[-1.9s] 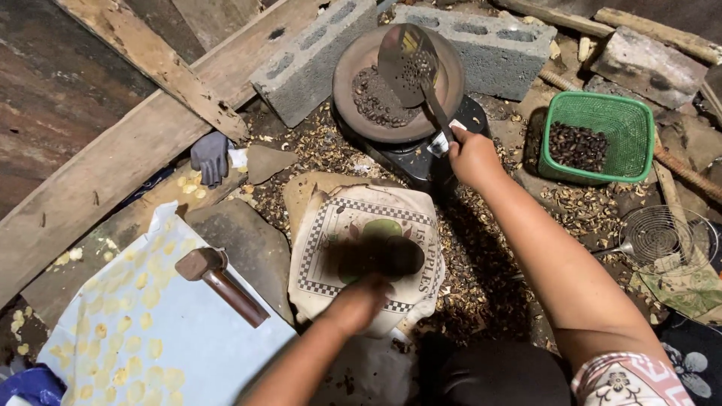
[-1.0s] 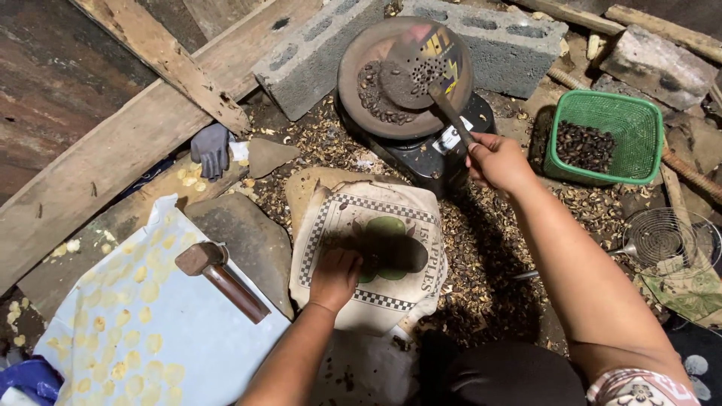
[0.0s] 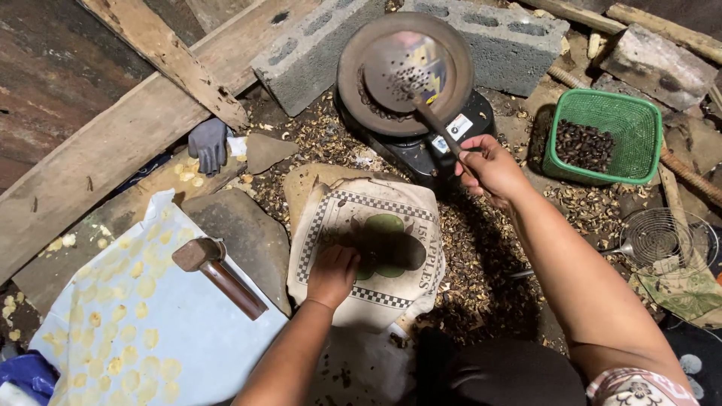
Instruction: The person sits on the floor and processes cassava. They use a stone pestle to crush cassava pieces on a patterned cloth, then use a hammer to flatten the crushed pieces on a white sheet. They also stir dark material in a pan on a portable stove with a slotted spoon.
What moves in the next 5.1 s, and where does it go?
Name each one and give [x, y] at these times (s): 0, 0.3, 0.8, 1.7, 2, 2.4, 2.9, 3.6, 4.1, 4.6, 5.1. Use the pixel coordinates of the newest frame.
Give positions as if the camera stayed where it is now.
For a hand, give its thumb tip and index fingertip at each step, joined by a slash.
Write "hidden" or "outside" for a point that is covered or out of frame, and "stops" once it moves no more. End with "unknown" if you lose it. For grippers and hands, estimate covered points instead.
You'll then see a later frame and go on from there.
slotted metal spoon with wooden handle: [411, 86] [408, 93] [412, 96] [402, 88] [397, 101] stops
round grey stone pestle: [404, 250] [404, 250] [404, 250] [404, 250] [404, 250] [398, 253] [404, 236] [389, 236] [401, 237] [381, 235] [382, 243]
left hand: [361, 257]/[351, 258] [361, 257]/[352, 256] [359, 245]/[353, 250] [339, 248]/[339, 250] [354, 261]/[364, 244] [370, 257]/[376, 253] [376, 252]/[368, 248] [362, 249]/[357, 245] [375, 244]/[371, 237] [371, 265]/[359, 255] [367, 253]/[355, 249]
right hand: [464, 154]/[466, 145] [470, 160]/[471, 151] [471, 171]/[470, 160] [448, 141]/[456, 134] [407, 223]/[406, 214] [399, 277]/[398, 238] [403, 250]/[405, 223] [392, 249]/[395, 227] [400, 250]/[403, 223] [384, 249]/[385, 222] [389, 257]/[389, 234]

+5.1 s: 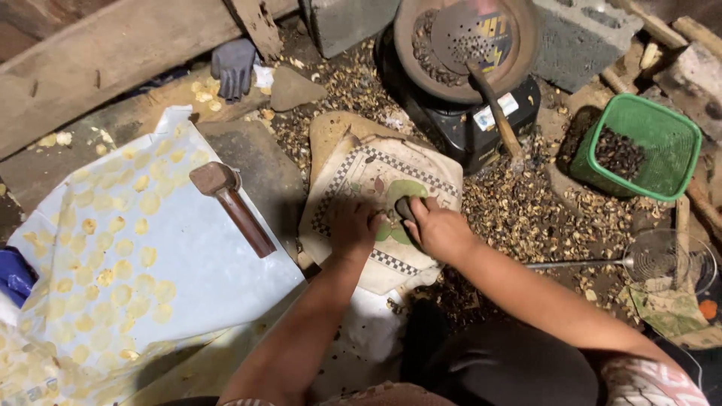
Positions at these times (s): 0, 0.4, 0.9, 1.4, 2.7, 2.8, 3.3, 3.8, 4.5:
round grey stone pestle: [407, 210] [393, 205] [387, 212] [427, 191] stops
left hand: [386, 218]/[375, 211] [387, 223]/[374, 210] [383, 223]/[375, 210] [394, 221]/[391, 215] [395, 223]/[398, 217] stops
right hand: [412, 225]/[416, 201] [398, 221]/[398, 196] [389, 223]/[388, 204] [405, 211]/[407, 216] [412, 210]/[411, 223] [413, 212]/[407, 210] [402, 226]/[402, 221] [413, 219]/[410, 212] [406, 228]/[409, 226]

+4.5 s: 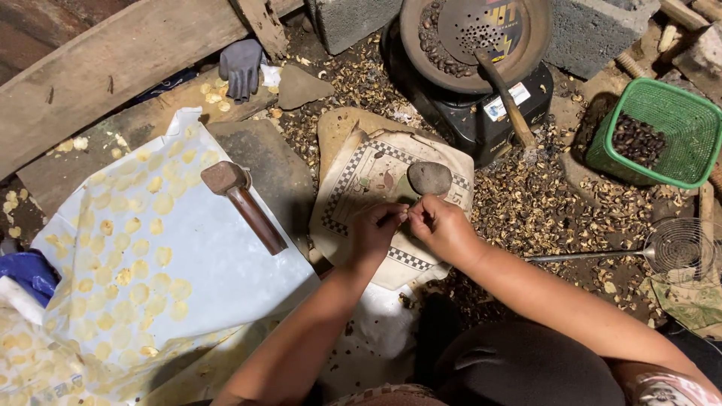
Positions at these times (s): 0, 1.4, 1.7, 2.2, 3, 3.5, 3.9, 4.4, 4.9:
metal hammer with brown handle: [241, 201] [241, 201] [241, 201] [233, 208] [220, 211] [224, 194] [245, 215] [243, 220] [219, 192]
left hand: [405, 214]/[403, 206] [266, 193]/[266, 202] [151, 279]/[163, 280] [199, 251]/[206, 245] [239, 220]/[237, 212] [230, 259]/[206, 233] [232, 260]/[208, 232] stops
right hand: [411, 220]/[415, 218] [417, 219]/[416, 208] [441, 120]/[438, 104] [240, 212]/[260, 196] [237, 220]/[246, 220] [238, 207]/[265, 197] [255, 220]/[283, 213] [256, 227]/[281, 212] [233, 205]/[264, 193]

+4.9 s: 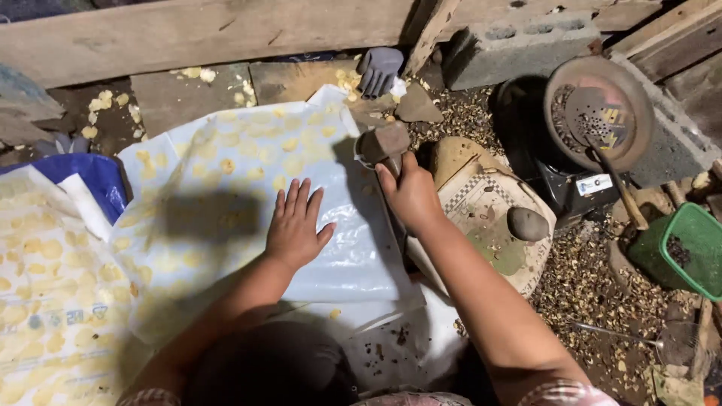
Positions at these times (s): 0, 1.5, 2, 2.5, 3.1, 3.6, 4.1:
metal hammer with brown handle: [386, 152] [365, 180] [391, 136] [385, 177] [380, 194] [407, 142] [384, 182]
left hand: [333, 223]/[318, 187] [289, 222]/[268, 185] [292, 226]/[265, 191] [293, 228]/[266, 192] [306, 236]/[291, 196] [334, 266]/[346, 242] [335, 267]/[340, 244]
right hand: [377, 169]/[397, 170] [364, 197]/[380, 193] [377, 159]/[402, 155] [374, 187]/[396, 186] [372, 206]/[392, 207] [387, 162]/[413, 162] [376, 195]/[399, 189]

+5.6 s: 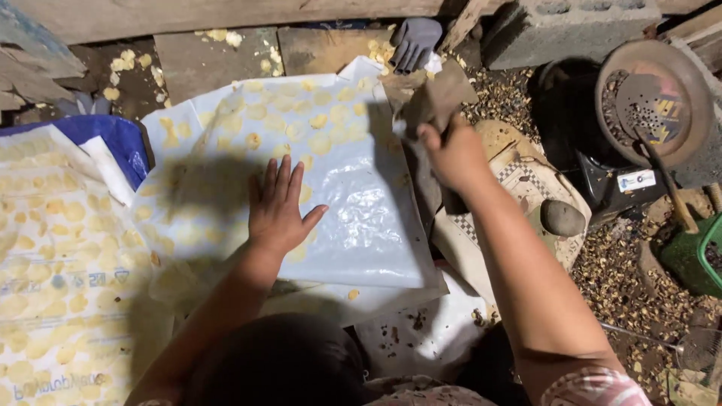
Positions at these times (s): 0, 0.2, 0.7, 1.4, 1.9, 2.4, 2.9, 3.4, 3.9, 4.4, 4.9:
slotted metal spoon with wooden handle: [643, 120] [643, 120] [643, 120] [643, 120] [643, 120] [643, 120] [643, 120] [655, 130] outside [676, 118] [655, 131]
metal hammer with brown handle: [437, 113] [444, 119] [437, 102] [438, 118] [407, 157] [411, 193] [419, 195] stops
left hand: [327, 208]/[301, 165] [325, 209]/[299, 165] [327, 210]/[302, 165] [326, 212]/[300, 168] [327, 213]/[301, 168] [326, 213]/[303, 170] [346, 193]/[350, 195] [414, 217]/[426, 202] [507, 245]/[491, 239] stops
right hand: [416, 135]/[438, 137] [421, 136]/[441, 137] [414, 124]/[439, 121] [411, 142]/[436, 142] [398, 160]/[418, 159] [407, 198]/[426, 202] [430, 235]/[436, 237] [657, 193]/[660, 213] [686, 217]/[710, 190] [650, 216]/[663, 191] [663, 201]/[655, 190]

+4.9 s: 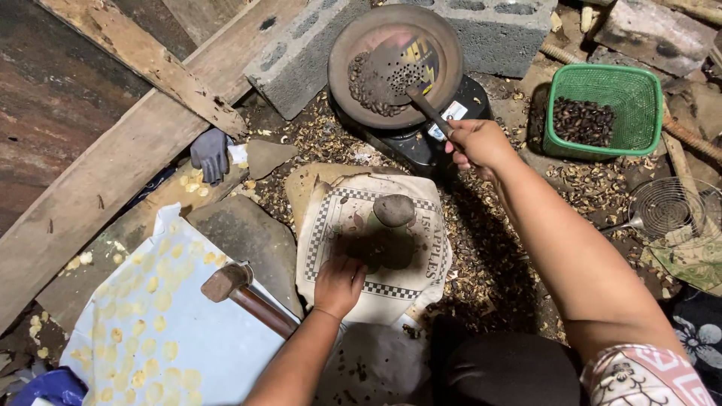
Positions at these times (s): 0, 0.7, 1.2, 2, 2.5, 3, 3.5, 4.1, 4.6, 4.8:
slotted metal spoon with wooden handle: [406, 79] [423, 63] [389, 91] [398, 88] [396, 91] [381, 94] [393, 94] [383, 99] stops
round grey stone pestle: [394, 210] [394, 210] [394, 210] [394, 210] [394, 210] [394, 210] [394, 210] [394, 210] [382, 219] [383, 230]
left hand: [367, 269]/[357, 271] [366, 267]/[355, 272] [367, 268]/[356, 275] [366, 270]/[354, 275] [366, 271]/[356, 274] [331, 200]/[339, 197] [333, 218]/[342, 213] [326, 264]/[331, 264] [370, 251]/[371, 248] [371, 250]/[367, 243]
right hand: [454, 132]/[451, 121] [466, 140]/[470, 123] [457, 148]/[458, 139] [460, 151]/[461, 139] [458, 154]/[457, 143] [457, 169]/[455, 153] [450, 158]/[448, 147] [389, 295]/[383, 273] [385, 228]/[379, 207] [386, 244]/[385, 215]

